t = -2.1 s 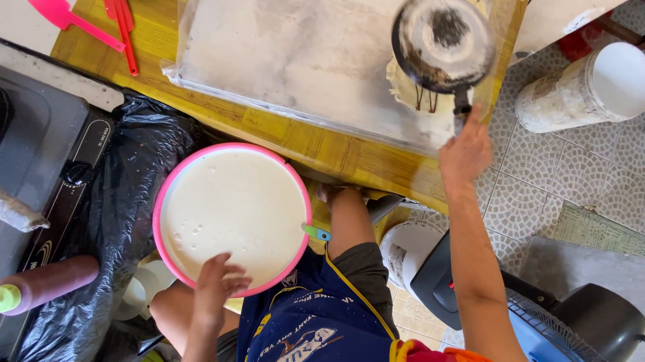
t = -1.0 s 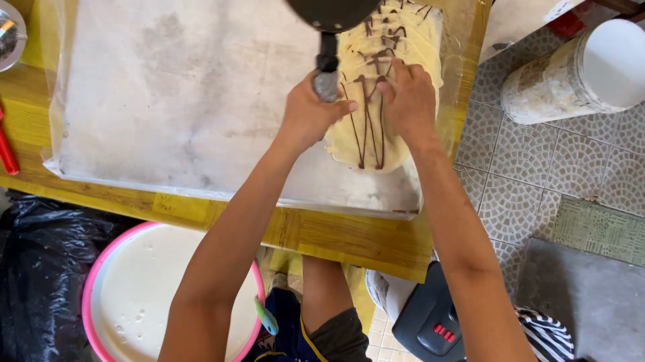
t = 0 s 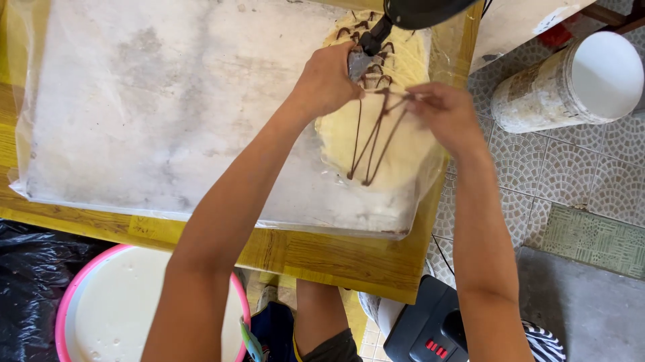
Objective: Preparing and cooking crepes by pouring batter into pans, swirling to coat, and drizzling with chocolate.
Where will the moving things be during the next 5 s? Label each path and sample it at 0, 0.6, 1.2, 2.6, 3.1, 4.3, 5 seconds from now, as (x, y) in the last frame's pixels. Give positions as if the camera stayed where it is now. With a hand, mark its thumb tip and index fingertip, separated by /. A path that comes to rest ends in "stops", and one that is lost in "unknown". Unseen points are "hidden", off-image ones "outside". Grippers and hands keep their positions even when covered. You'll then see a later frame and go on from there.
black frying pan with wrapped handle: (423, 10) (53, 142) outside outside outside outside outside
ladle with green handle: (250, 342) (250, 342) (250, 342) (250, 342) (250, 342) outside outside
left hand: (363, 98)/(359, 76) (196, 297)/(181, 284) outside outside outside outside outside
right hand: (412, 108)/(413, 91) (381, 196)/(411, 174) outside outside outside outside/(231, 344) outside

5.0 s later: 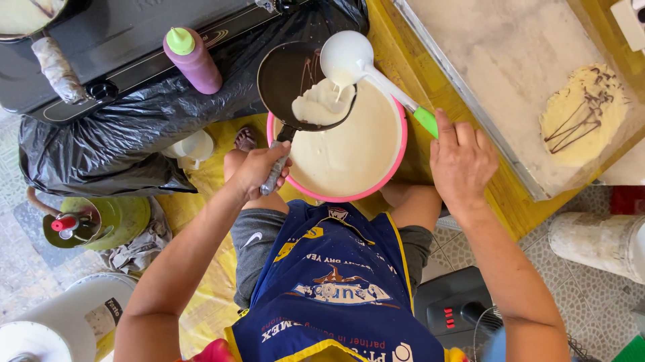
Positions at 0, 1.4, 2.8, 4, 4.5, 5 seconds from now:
black frying pan with wrapped handle: (305, 86) (384, 126) (349, 110) outside outside outside
black frying pan with wrapped handle: (28, 14) (28, 14) (28, 14) outside outside (626, 135)
ladle with green handle: (385, 84) (399, 112) (382, 184) (395, 189) stops
chocolate-striped crepe: (26, 12) (26, 12) (26, 12) outside outside (513, 75)
left hand: (289, 144)/(290, 164) (342, 193)/(339, 207) (292, 168)/(276, 166) (168, 72)/(176, 91) (63, 30)/(97, 52) (196, 33)/(199, 35)
right hand: (442, 138)/(438, 114) (446, 166)/(448, 144) (398, 196)/(392, 186) outside (448, 119)/(415, 97) (549, 196)/(578, 192)

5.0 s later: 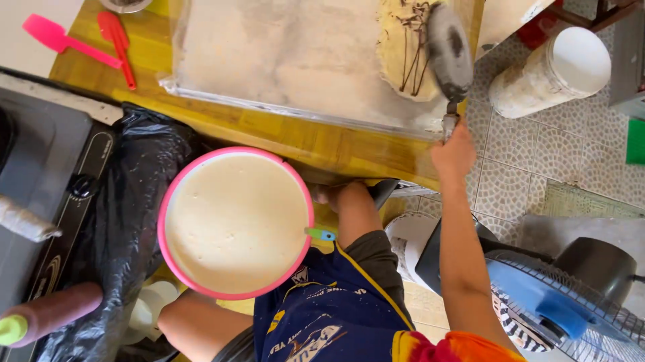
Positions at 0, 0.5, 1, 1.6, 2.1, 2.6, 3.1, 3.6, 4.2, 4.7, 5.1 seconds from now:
black frying pan with wrapped handle: (450, 52) (435, 41) outside outside (143, 322) (236, 258) (66, 288) outside hidden hidden hidden
purple squeeze bottle with green cap: (52, 312) (52, 312) (53, 314) (53, 318) (197, 286) (310, 263) (168, 210) (115, 205) (115, 212) stops
chocolate-striped crepe: (316, 97) (407, 73) (418, 70) (418, 70) (418, 70) (418, 70) (418, 70) (418, 70) (418, 70) (411, 83) (430, 73)
left hand: (15, 323)/(27, 308) (201, 304)/(179, 291) (212, 340)/(197, 319) outside outside (269, 328)/(272, 335) (152, 344)/(169, 348) (55, 343)/(82, 337) (254, 198)/(219, 178) (407, 55)/(408, 32) (420, 63)/(418, 56)
right hand: (439, 142)/(458, 120) (428, 129)/(447, 106) (174, 329)/(165, 333) (46, 352)/(26, 301) (167, 329)/(155, 289) (268, 304)/(279, 250) (148, 244)/(138, 192) (95, 238)/(97, 188) (440, 71)/(436, 67) (429, 53)/(432, 54) (462, 64)/(461, 56)

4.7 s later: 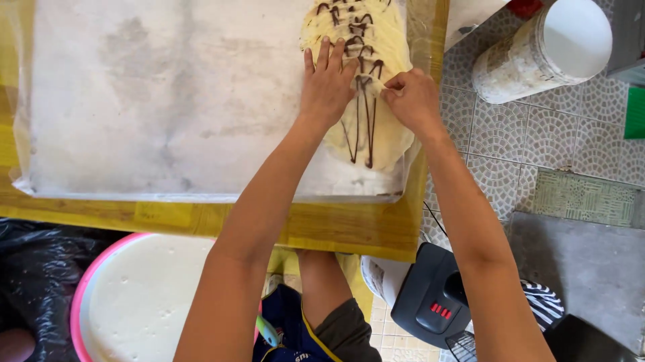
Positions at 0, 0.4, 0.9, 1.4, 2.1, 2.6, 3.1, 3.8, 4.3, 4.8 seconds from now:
ladle with green handle: (267, 331) (267, 331) (267, 331) (267, 331) (267, 331) (267, 331) (267, 331) (267, 331) (267, 331) (248, 301)
black electric fan with blue blades: (448, 302) (448, 302) (448, 302) (448, 302) (560, 337) (489, 252) (473, 246) hidden hidden outside
chocolate-striped crepe: (365, 126) (381, 133) (372, 110) (375, 118) stops
left hand: (356, 91)/(353, 60) (363, 126)/(361, 114) (343, 68)/(344, 49) (413, 264)/(427, 228) outside (599, 314)/(595, 294) unknown
right hand: (383, 90)/(387, 89) (420, 127)/(417, 115) (416, 80)/(424, 59) (388, 259)/(394, 245) (461, 330)/(454, 312) (468, 271)/(443, 265) (463, 300)/(446, 294) outside outside (264, 301)/(269, 301)

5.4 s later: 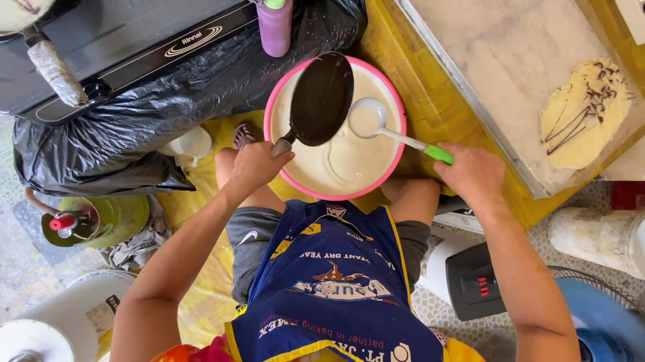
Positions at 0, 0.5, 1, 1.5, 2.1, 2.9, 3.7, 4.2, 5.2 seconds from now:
black frying pan with wrapped handle: (321, 99) (320, 84) (346, 79) (376, 120) (394, 119) (361, 111) (335, 97) (356, 113) (324, 99)
purple squeeze bottle with green cap: (274, 26) (274, 26) (274, 26) (274, 26) (274, 26) (274, 26) (274, 26) (280, 21) (197, 36)
ladle with green handle: (399, 137) (395, 98) (396, 113) (410, 111) (424, 106) (391, 164) (381, 175) hidden hidden
left hand: (293, 155)/(272, 158) (304, 144)/(297, 161) (338, 162)/(337, 172) (343, 169)/(328, 179) (348, 182)/(337, 190) (289, 154)/(279, 158) (302, 164)/(285, 164) (338, 184)/(327, 194) (318, 161)/(311, 172)
right hand: (437, 162)/(438, 147) (439, 147)/(440, 125) (446, 167)/(445, 143) (436, 157)/(447, 139) (451, 160)/(465, 142) (417, 186)/(417, 173) (380, 159)/(390, 160) (268, 25)/outside outside

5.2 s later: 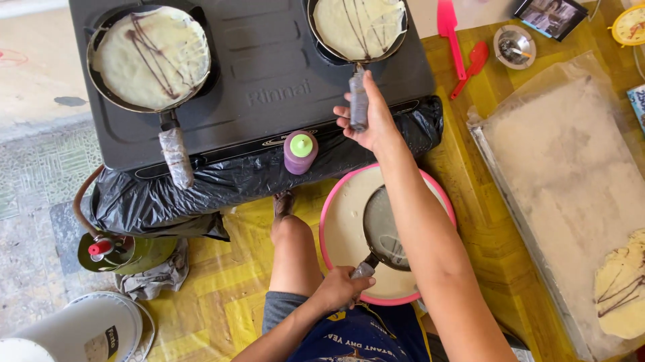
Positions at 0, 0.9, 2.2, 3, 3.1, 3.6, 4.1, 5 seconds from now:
black frying pan with wrapped handle: (398, 227) (411, 19) (378, 113) stops
black frying pan with wrapped handle: (358, 24) (579, 244) (414, 128) (286, 181) (352, 203) (456, 271) (370, 185) (367, 215)
purple squeeze bottle with green cap: (299, 152) (299, 152) hidden (410, 203) (469, 249) outside (498, 259) (317, 150)
ladle with green handle: hidden (437, 301) (437, 301) (437, 301) (437, 301) (437, 301) (437, 301) (426, 290)
chocolate-striped crepe: (358, 23) (592, 245) (642, 296) stops
left hand: (374, 278)/(364, 285) (366, 68)/(365, 86) (454, 310)/(450, 277) (291, 290)/(287, 312) (332, 296)/(323, 313) (409, 336)/(390, 346) (340, 299)/(334, 308) (336, 302)/(322, 321)
right hand: (368, 76)/(351, 86) (586, 354)/(553, 319) (458, 277)/(414, 278) (395, 204)/(409, 178) (446, 252)/(456, 215) outside/(507, 325) (472, 256)/(503, 224) (429, 298)/(440, 285)

